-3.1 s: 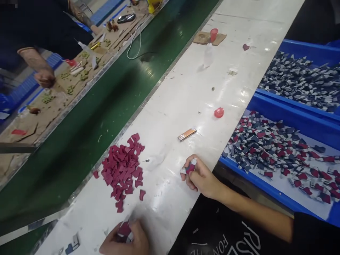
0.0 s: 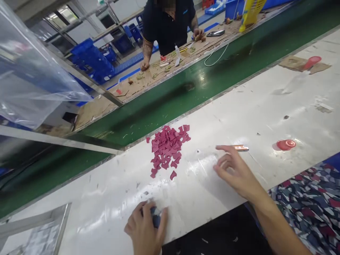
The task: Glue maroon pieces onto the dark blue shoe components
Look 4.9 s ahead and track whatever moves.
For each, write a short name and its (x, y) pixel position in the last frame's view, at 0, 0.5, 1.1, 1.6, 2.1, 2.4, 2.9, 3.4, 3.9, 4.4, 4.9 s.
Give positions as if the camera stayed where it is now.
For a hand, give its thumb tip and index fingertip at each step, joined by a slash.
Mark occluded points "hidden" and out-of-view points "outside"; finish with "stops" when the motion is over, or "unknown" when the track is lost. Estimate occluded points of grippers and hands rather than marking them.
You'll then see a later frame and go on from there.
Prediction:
clear glue bottle: (198, 157) (205, 158) (232, 159) (228, 158) (229, 157) (229, 156) (234, 165) (228, 166) (210, 172) (202, 157) (196, 138)
orange and silver nail clipper: (239, 148) (239, 148) (239, 148) (239, 148) (239, 148) (239, 148) (239, 148) (239, 148) (239, 148) (231, 145) (231, 115)
dark blue and grey shoe component: hidden hidden (206, 176) (208, 176) (210, 175) (212, 179) (203, 179) (203, 172) stops
left hand: (159, 208)/(153, 206) (204, 204)/(197, 194) (208, 180)/(198, 166) (202, 177)/(200, 168) (207, 179)/(207, 171) (214, 179)/(213, 178) (206, 184)/(202, 179) (207, 173)/(202, 172) (203, 163)/(206, 162) (203, 143)/(203, 146) (201, 121)/(200, 125)
right hand: (214, 165)/(216, 149) (200, 162)/(199, 155) (230, 154)/(228, 151) (223, 155)/(223, 152) (224, 154)/(223, 152) (224, 155)/(223, 152) (229, 164)/(233, 153) (223, 168)/(221, 159) (211, 184)/(213, 169) (226, 146)/(228, 147) (217, 119)/(218, 110)

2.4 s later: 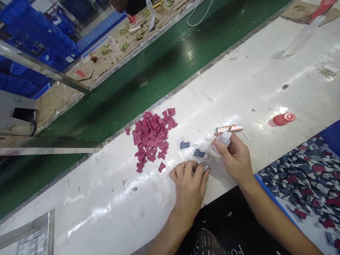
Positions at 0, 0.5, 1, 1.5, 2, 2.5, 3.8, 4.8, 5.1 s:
clear glue bottle: (222, 142) (228, 152) (222, 155) (201, 166) (189, 149) (180, 126) (167, 116) (170, 120) (170, 119)
orange and silver nail clipper: (229, 130) (229, 130) (229, 130) (229, 130) (223, 128) (223, 91) (189, 89) (192, 113) (193, 113)
dark blue and grey shoe component: (204, 168) (194, 169) (194, 161) stops
left hand: (205, 168)/(204, 167) (198, 174)/(193, 169) (198, 162)/(192, 161) (191, 155)/(195, 153) (190, 130)/(191, 134) (184, 102)/(184, 108) (173, 97)/(177, 104) (183, 108)/(189, 117) (182, 109)/(189, 116)
right hand: (215, 141)/(214, 137) (222, 151)/(226, 137) (215, 157)/(213, 146) (202, 177)/(204, 160) (218, 130)/(220, 130) (206, 96)/(206, 84) (184, 89)/(187, 99) (187, 106)/(191, 120) (187, 106)/(191, 120)

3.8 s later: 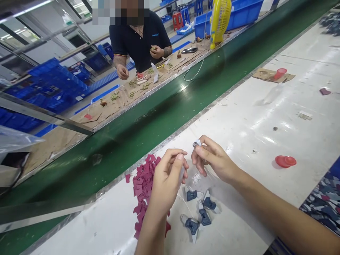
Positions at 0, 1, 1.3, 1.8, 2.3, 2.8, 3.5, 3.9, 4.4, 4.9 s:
orange and silver nail clipper: (198, 145) (202, 163) stops
left hand: (184, 154)/(186, 156) (194, 162)/(200, 169) stops
right hand: (195, 148)/(196, 151) (196, 156)/(202, 171) stops

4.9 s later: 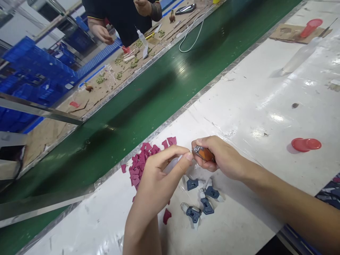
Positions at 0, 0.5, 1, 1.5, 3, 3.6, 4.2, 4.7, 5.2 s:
clear glue bottle: (173, 165) (173, 164) (173, 164) (173, 163) outside hidden outside (262, 236) (252, 247)
orange and silver nail clipper: (203, 152) (204, 152) (203, 152) (202, 151) (212, 140) (224, 144) stops
dark blue and grey shoe component: (207, 205) (207, 205) (207, 205) (207, 205) (207, 205) (207, 205) (207, 205) (216, 228) (218, 229)
right hand: (195, 143)/(203, 163) (194, 141)/(202, 163) (194, 142)/(203, 163) (194, 143)/(202, 162) (211, 136)/(215, 147) unknown

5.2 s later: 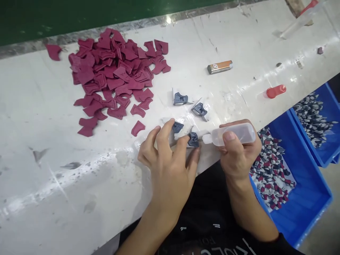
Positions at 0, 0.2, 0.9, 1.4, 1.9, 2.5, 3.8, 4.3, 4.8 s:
clear glue bottle: (231, 135) (230, 135) (236, 140) (235, 133) (229, 129) (229, 137) (224, 147) (222, 147) (229, 151)
dark blue and grey shoe component: (177, 127) (177, 127) (177, 127) (177, 127) (177, 127) (177, 127) (186, 150) stops
dark blue and grey shoe component: (193, 140) (193, 139) (193, 139) (192, 140) (193, 140) (193, 138) (201, 136) stops
left hand: (193, 147)/(190, 141) (193, 148)/(191, 142) (193, 146)/(190, 143) (192, 146)/(190, 143) (192, 147)/(189, 142) (193, 144)/(190, 141) (188, 158)/(182, 153) (189, 155)/(183, 151) (190, 155)/(183, 152)
right hand: (225, 131)/(221, 133) (223, 131)/(220, 133) (226, 134)/(225, 138) (228, 124)/(227, 132) (220, 123)/(222, 127) (216, 133)/(221, 132) (214, 144)/(215, 144) (213, 142)/(212, 145) (217, 145)/(220, 148)

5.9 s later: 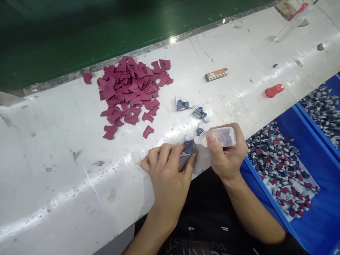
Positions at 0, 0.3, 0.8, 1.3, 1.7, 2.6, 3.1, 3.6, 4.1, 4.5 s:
clear glue bottle: (217, 138) (215, 140) (218, 144) (234, 136) (241, 135) (236, 145) (219, 154) (218, 156) (226, 158) (223, 149)
dark blue and grey shoe component: (182, 105) (182, 105) (182, 105) (182, 105) (182, 105) (184, 170) (188, 161) stops
dark blue and grey shoe component: (189, 147) (189, 147) (187, 147) (185, 145) (173, 135) stops
left hand: (192, 153)/(186, 149) (190, 153)/(186, 150) (190, 153)/(186, 149) (187, 150)/(183, 147) (177, 144)/(167, 127) (185, 164)/(181, 168) (190, 166)/(188, 160) stops
right hand: (206, 134)/(212, 137) (205, 137)/(211, 138) (206, 141)/(212, 141) (229, 132)/(225, 134) (237, 131)/(229, 131) (235, 134)/(225, 137) (212, 151)/(214, 151) (209, 152)/(212, 153) (215, 154)/(220, 154) (214, 144)/(219, 145)

